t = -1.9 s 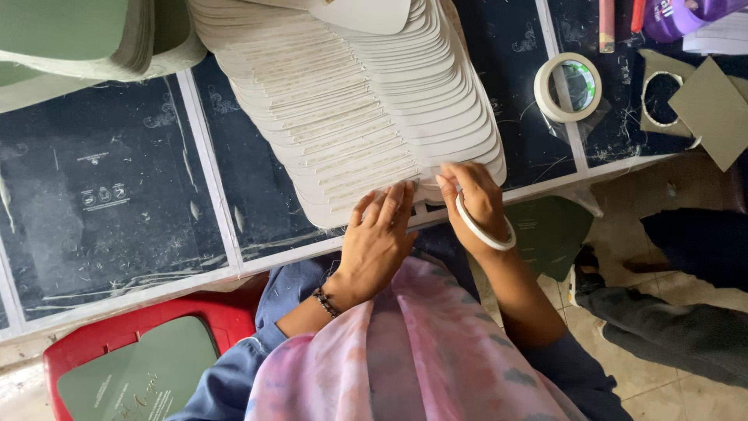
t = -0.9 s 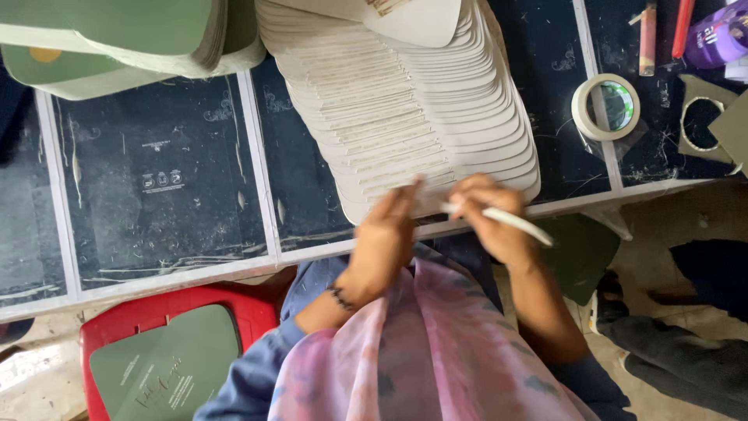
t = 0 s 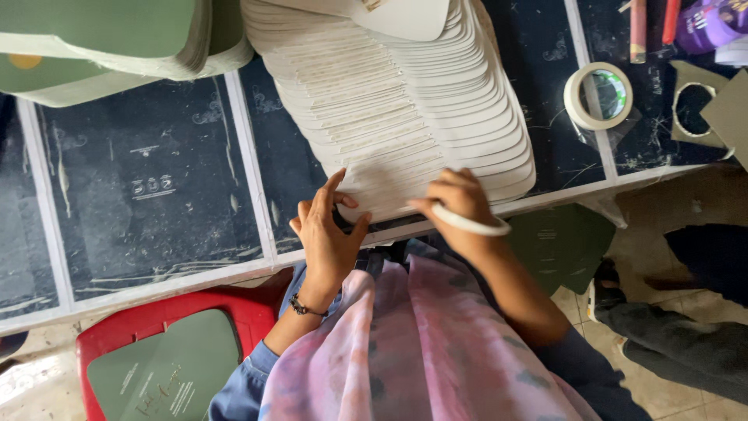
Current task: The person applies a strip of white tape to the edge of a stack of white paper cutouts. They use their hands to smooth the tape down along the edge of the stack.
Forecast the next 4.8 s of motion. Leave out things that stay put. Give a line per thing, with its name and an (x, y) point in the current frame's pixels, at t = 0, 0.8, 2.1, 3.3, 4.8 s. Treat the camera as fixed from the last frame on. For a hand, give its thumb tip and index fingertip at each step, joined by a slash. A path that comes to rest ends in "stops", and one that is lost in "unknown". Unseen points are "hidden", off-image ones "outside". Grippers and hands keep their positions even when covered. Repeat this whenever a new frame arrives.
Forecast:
thin white tape roll: (470, 221) (518, 231) (515, 221) (504, 221) (507, 222)
left hand: (368, 224)/(342, 172) (438, 241)/(461, 219) (410, 220)/(418, 181) (393, 223)/(406, 203) (396, 212)/(410, 192)
right hand: (414, 200)/(435, 208) (462, 195)/(483, 197) (455, 192)/(458, 207) (445, 191)/(475, 198) (449, 198)/(450, 214)

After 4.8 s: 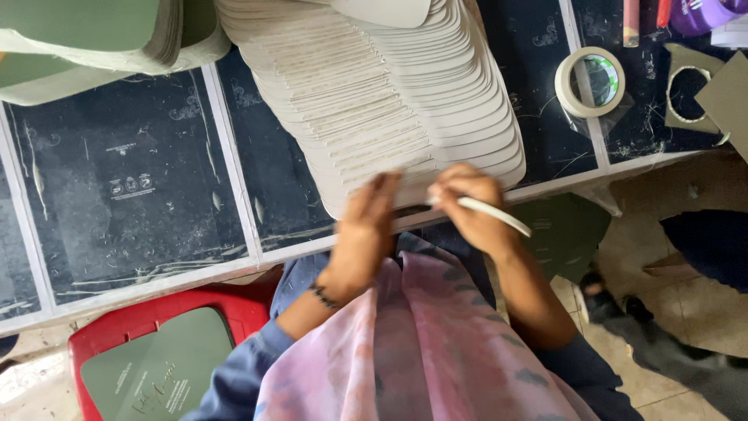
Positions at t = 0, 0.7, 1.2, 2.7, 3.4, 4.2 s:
thin white tape roll: (494, 214) (464, 217) (492, 217) (480, 219) (467, 215) (507, 225)
left hand: (382, 206)/(396, 185) (356, 218)/(333, 172) (405, 219)/(417, 198) (354, 208)/(366, 189) (354, 219)/(321, 164) (411, 238)/(434, 214)
right hand: (435, 191)/(437, 207) (405, 194)/(425, 203) (435, 187)/(460, 189) (415, 200)/(420, 216) (407, 193)/(427, 201) (464, 179)/(466, 188)

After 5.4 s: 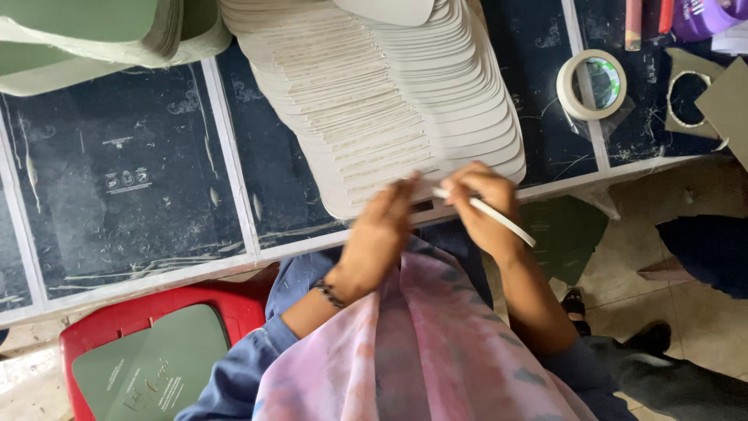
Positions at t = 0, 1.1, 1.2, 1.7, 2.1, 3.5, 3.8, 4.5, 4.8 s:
thin white tape roll: (501, 220) (497, 210) (493, 215) (498, 225) (506, 213) (470, 213) (496, 207) (495, 222) (506, 212)
left hand: (395, 213)/(412, 184) (363, 211)/(368, 188) (383, 218)/(398, 197) (398, 241)/(420, 216) (416, 221)/(426, 193) (354, 216)/(331, 173) (364, 212)/(364, 193) (400, 234)/(422, 214) (408, 221)/(421, 199)
right hand: (447, 182)/(449, 204) (436, 183)/(464, 190) (433, 185)/(463, 191) (465, 180)/(462, 192) (449, 178)/(451, 177) (410, 189)/(428, 199) (432, 183)/(460, 191) (459, 174)/(453, 181) (449, 180)/(449, 173)

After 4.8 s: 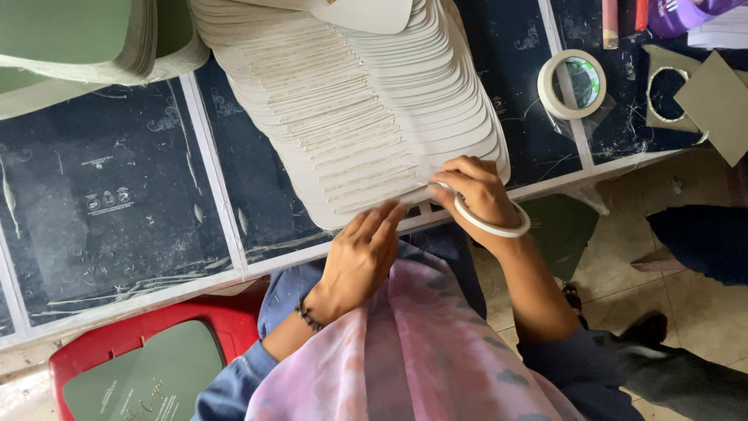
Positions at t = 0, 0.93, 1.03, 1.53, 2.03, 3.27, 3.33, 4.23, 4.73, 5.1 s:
thin white tape roll: (491, 216) (429, 233) (419, 233) (470, 215) (480, 217) (492, 244) (500, 232) (429, 233) (482, 220) (489, 229)
left hand: (394, 230)/(406, 207) (312, 223)/(306, 187) (314, 224)/(303, 189) (342, 228)/(317, 189) (404, 231)/(421, 201) (396, 216)/(410, 185) (395, 221)/(405, 187) (341, 230)/(316, 181) (354, 226)/(362, 211) (396, 251)/(416, 228)
right hand: (434, 187)/(433, 179) (368, 215)/(378, 231) (359, 210)/(372, 228) (408, 195)/(427, 206) (423, 198)/(448, 198) (462, 195)/(460, 208) (456, 189)/(455, 206) (374, 205)/(395, 215) (420, 193)/(450, 197) (434, 198)/(449, 199)

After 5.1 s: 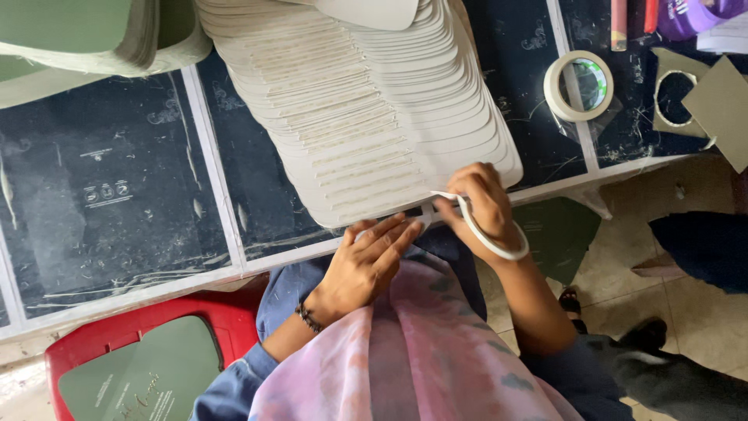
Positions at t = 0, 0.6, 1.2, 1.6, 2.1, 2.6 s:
thin white tape roll: (493, 230) (492, 230) (497, 233) (425, 230) (446, 226) (483, 217)
left hand: (398, 251)/(419, 227) (400, 232)/(408, 203) (405, 213)/(413, 189) (318, 221)/(311, 181) (343, 227)/(314, 179) (381, 228)/(390, 207)
right hand: (438, 198)/(453, 199) (447, 183)/(442, 177) (458, 190)/(454, 204) (364, 206)/(377, 225) (387, 203)/(407, 213) (419, 195)/(449, 196)

